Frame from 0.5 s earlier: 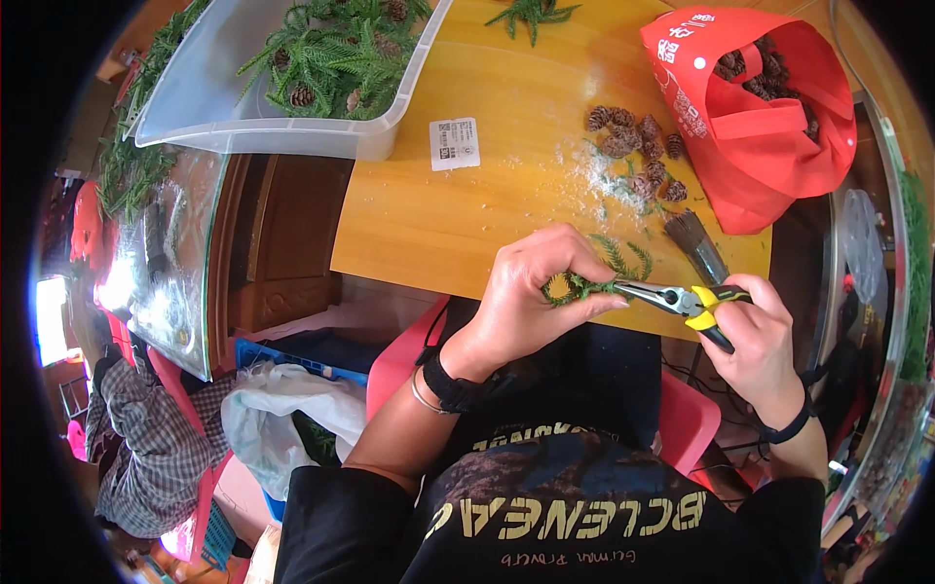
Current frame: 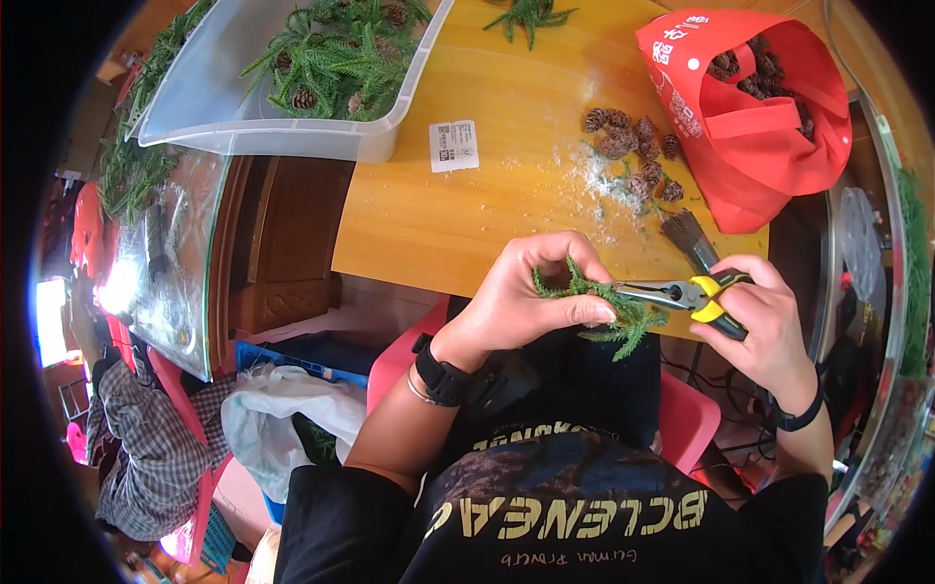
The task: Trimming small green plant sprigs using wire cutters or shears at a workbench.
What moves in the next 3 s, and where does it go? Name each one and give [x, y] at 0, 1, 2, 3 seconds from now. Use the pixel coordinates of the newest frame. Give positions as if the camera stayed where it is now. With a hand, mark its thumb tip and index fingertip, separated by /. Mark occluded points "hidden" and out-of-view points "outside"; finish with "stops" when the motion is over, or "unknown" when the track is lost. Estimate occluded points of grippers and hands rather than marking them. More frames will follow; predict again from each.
green pine sprig with pinecone: [606, 304] [602, 327] [607, 300] outside
yellow and black needle-nose pliers: [697, 296] [687, 302] [737, 299] [721, 257]
left hand: [608, 317]/[597, 289] [596, 307]/[604, 287] [582, 275]/[598, 255] outside
right hand: [702, 332]/[722, 313] [680, 347]/[709, 318] [727, 328]/[730, 309] [721, 306]/[738, 288]

